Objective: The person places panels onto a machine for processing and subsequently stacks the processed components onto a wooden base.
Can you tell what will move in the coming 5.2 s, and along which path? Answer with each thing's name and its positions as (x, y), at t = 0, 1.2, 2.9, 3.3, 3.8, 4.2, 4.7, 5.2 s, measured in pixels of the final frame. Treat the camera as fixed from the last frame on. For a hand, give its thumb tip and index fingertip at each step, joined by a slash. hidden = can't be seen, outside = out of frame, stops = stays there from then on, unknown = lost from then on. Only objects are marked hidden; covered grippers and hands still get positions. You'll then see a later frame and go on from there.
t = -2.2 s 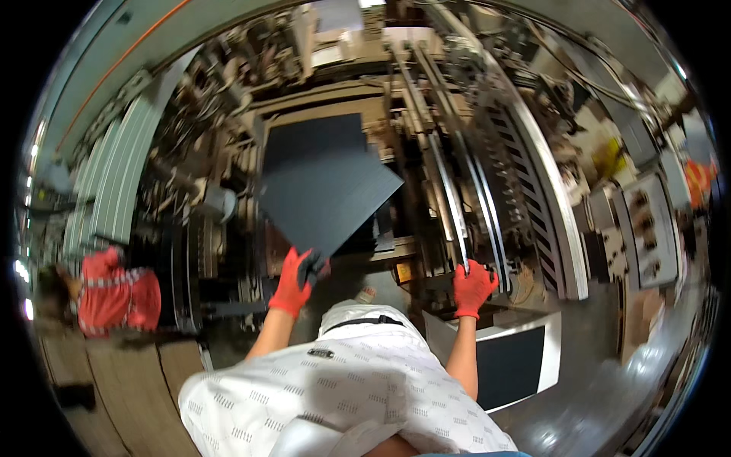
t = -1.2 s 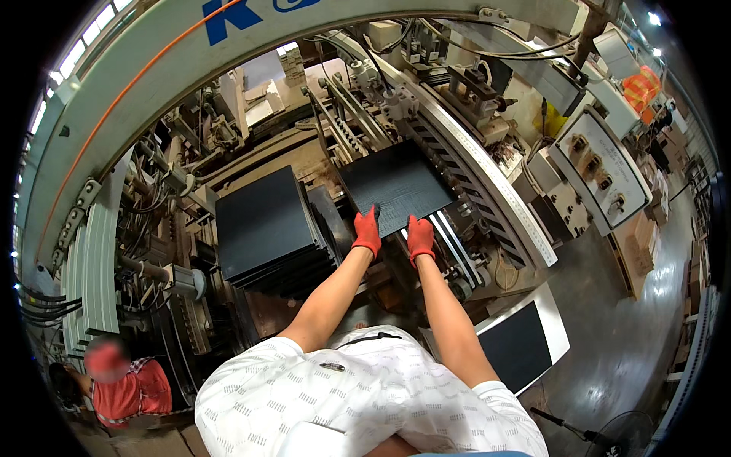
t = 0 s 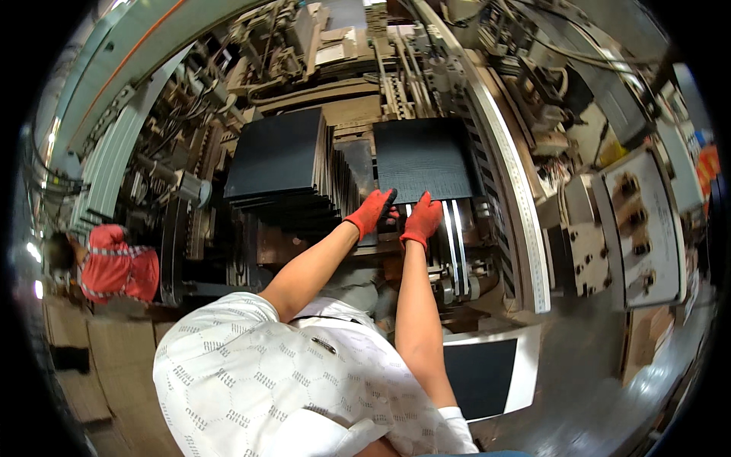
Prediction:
black wood-grain panel: (424, 160) (429, 160) (410, 221) (440, 366) (464, 382) (449, 381) stops
black wood-grain panel: (275, 154) (275, 154) (292, 199) (363, 227) (417, 198) (429, 162) (425, 161) (423, 160)
left hand: (392, 189)/(385, 197) (317, 208)/(308, 191) (255, 218)/(261, 208) (321, 222)/(330, 214) (390, 194)/(390, 192) (396, 160)/(394, 161) stops
right hand: (427, 192)/(424, 205) (452, 191)/(448, 211) (392, 289)/(402, 277) (389, 401)/(403, 395) (435, 420)/(433, 431) (423, 336)/(424, 350) (406, 268)/(415, 263) (415, 252)/(418, 250)

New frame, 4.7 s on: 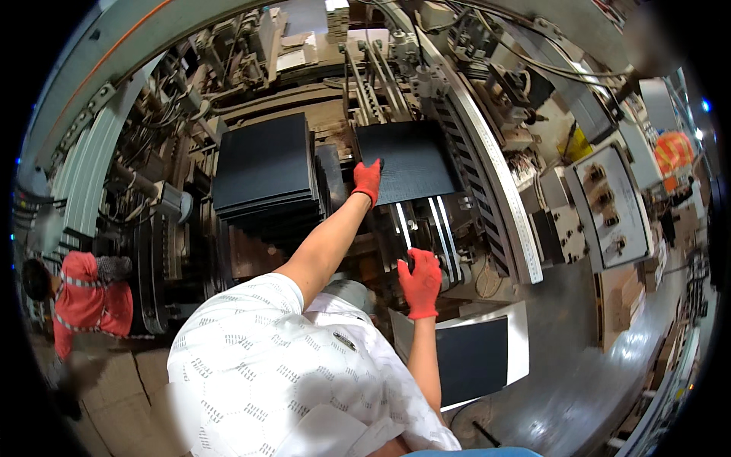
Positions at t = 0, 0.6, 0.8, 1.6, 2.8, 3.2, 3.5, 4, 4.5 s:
black wood-grain panel: (405, 161) (404, 161) (403, 158) (396, 160) (397, 226) (426, 324) (429, 343) (464, 380) (473, 366)
black wood-grain panel: (263, 161) (263, 161) (263, 161) (256, 169) (275, 194) (393, 181) (394, 163) (398, 159) (405, 158)
left hand: (377, 158)/(371, 160) (380, 159)/(371, 164) (386, 173)/(377, 168) (240, 207)/(225, 207) (252, 231)/(254, 219) (370, 192)/(371, 190) (376, 177)/(374, 175) (371, 165)/(369, 171) (375, 160)/(370, 163)
right hand: (403, 262)/(411, 258) (406, 248)/(409, 245) (413, 245)/(416, 244) (411, 242)/(419, 246) (400, 305)/(407, 293) (402, 388)/(415, 376) (380, 402)/(396, 396) (403, 431)/(423, 423) (439, 402)/(451, 399)

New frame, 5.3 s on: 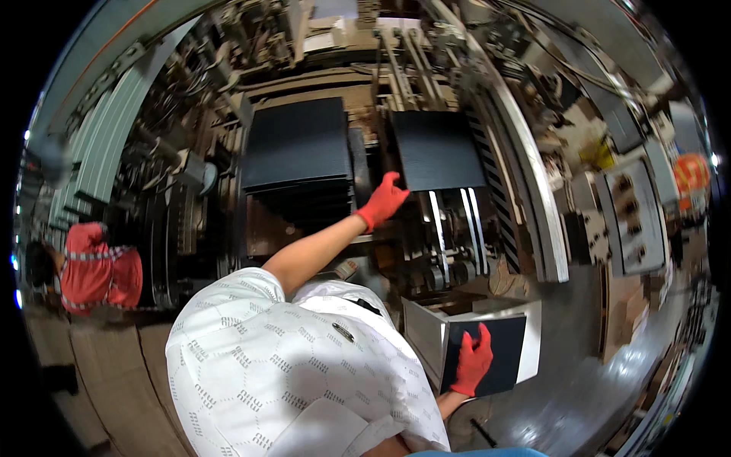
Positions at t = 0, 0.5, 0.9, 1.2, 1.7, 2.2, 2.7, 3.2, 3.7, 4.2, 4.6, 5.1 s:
black wood-grain panel: (437, 150) (437, 150) (437, 150) (437, 150) (437, 150) (437, 150) (437, 150) (436, 168) (458, 250) (470, 355) (476, 389) (483, 360)
black wood-grain panel: (296, 143) (296, 143) (287, 147) (290, 146) (292, 143) (292, 143) (305, 188) (315, 198) (408, 179) (439, 155) (432, 150) (438, 149)
left hand: (405, 191)/(396, 178) (274, 185)/(248, 187) (274, 187)/(262, 192) (271, 187)/(257, 186) (274, 192)/(269, 196) (263, 189)/(250, 187) (268, 221)/(270, 214) (276, 218)/(278, 213) (391, 199)/(387, 192) (418, 165)/(410, 162) (409, 153)/(404, 154) (413, 171)/(411, 162)
right hand: (464, 337)/(480, 327) (425, 187)/(426, 186) (426, 177)/(435, 178) (430, 181)/(439, 180) (431, 185)/(437, 183) (343, 165)/(356, 157) (413, 201)/(405, 205) (424, 198)/(421, 197) (453, 333)/(426, 335) (418, 414)/(411, 406) (421, 425)/(430, 420) (449, 400)/(458, 400)

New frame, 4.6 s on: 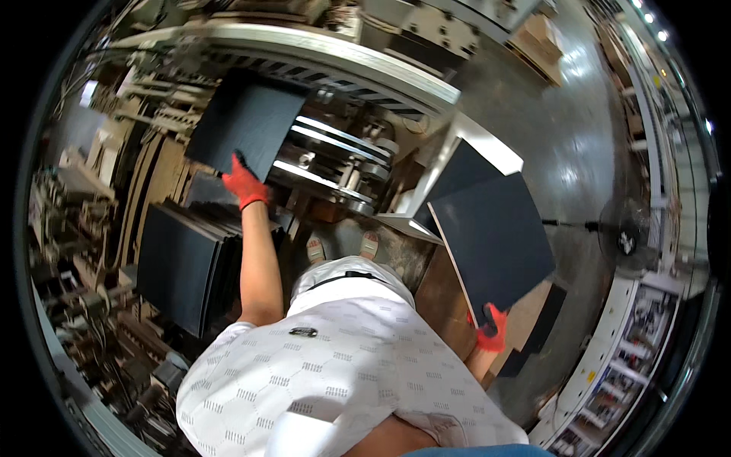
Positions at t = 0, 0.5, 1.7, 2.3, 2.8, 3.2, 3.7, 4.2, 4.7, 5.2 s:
black wood-grain panel: (492, 243) (472, 212) stops
black wood-grain panel: (248, 123) (249, 119) (254, 119) (250, 117) (251, 116) (247, 119) (252, 118) (252, 118) (252, 118) (256, 159)
black wood-grain panel: (177, 268) (177, 268) (177, 268) (177, 268) (177, 268) (177, 268) (175, 273) (179, 264) (221, 287) (224, 259)
left hand: (236, 150)/(236, 153) (254, 157)/(246, 152) (246, 146)/(251, 149) (263, 172)/(260, 173) (278, 169)/(260, 164) (263, 154)/(259, 158) (206, 305)/(197, 321) (212, 290)/(213, 295) (256, 330)/(234, 322) (231, 279)/(225, 269)
right hand: (487, 306)/(488, 294) (484, 262)/(490, 253) (328, 187)/(329, 167) (313, 181)/(313, 170) (317, 178)/(315, 164) (319, 173)/(320, 161) (328, 167)/(330, 157) (328, 168)/(328, 158) (279, 160)/(282, 165) (325, 192)/(318, 181)

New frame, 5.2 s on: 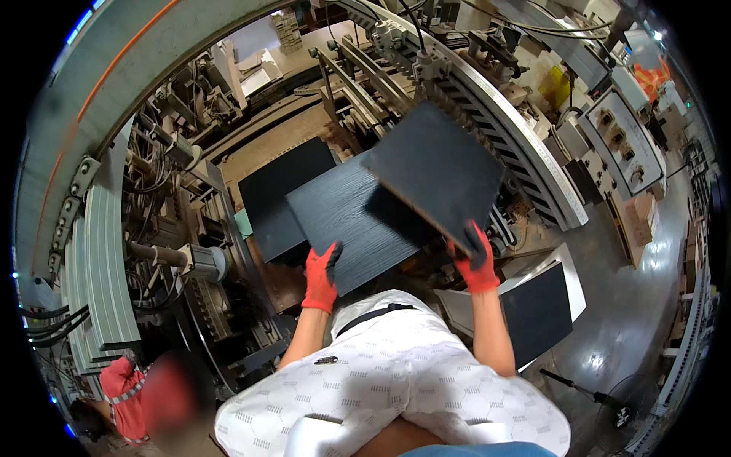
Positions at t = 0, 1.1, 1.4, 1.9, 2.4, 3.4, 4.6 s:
black wood-grain panel: (436, 174) (547, 334) (549, 321) (543, 317) stops
black wood-grain panel: (354, 223) (418, 144) (420, 141) (422, 146) (426, 145) (426, 145) (503, 264)
black wood-grain panel: (280, 189) (280, 189) (280, 189) (280, 189) (280, 189) (305, 192) (430, 174)
left hand: (340, 243)/(337, 233) (401, 156)/(390, 156) (394, 143)/(391, 151) (391, 146)/(383, 160) (412, 202)/(391, 189) (291, 248)/(287, 253) (401, 186)/(401, 181)
right hand: (470, 231)/(467, 221) (507, 388)/(517, 383) (525, 362)/(527, 361) (533, 360)/(541, 354) (493, 287)/(496, 271) (432, 174)/(433, 177) (487, 345)/(495, 320)

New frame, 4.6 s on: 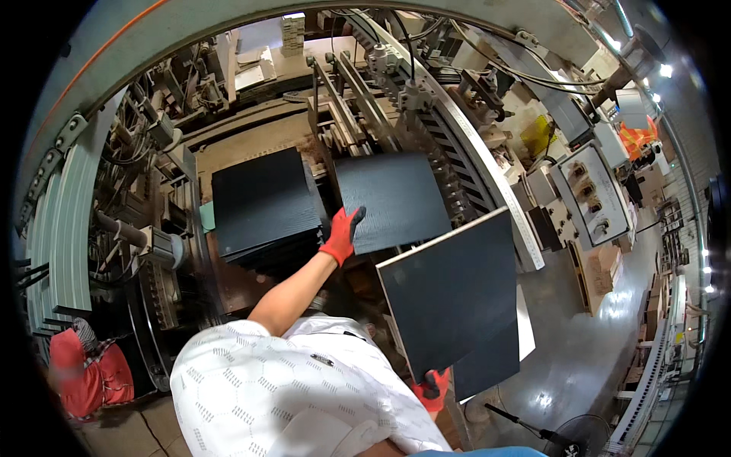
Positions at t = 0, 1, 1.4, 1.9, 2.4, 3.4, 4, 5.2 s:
black wood-grain panel: (451, 297) (477, 361) (482, 350) (492, 340) stops
black wood-grain panel: (392, 201) (389, 165) (391, 169) (402, 176) (395, 176) (395, 175) (393, 176) (398, 172)
left hand: (361, 209)/(362, 204) (361, 167)/(358, 175) (368, 173)/(362, 176) (376, 181)/(370, 183) (375, 185)/(369, 190) (360, 177)/(356, 180) (374, 188)/(365, 188) (253, 249)/(243, 253)
right hand: (429, 373)/(439, 350) (432, 415)/(442, 410) (464, 389)/(466, 397) (415, 220)/(416, 221) (418, 214)/(415, 225) (406, 208)/(404, 216) (411, 209)/(410, 218) (402, 200)/(396, 199)

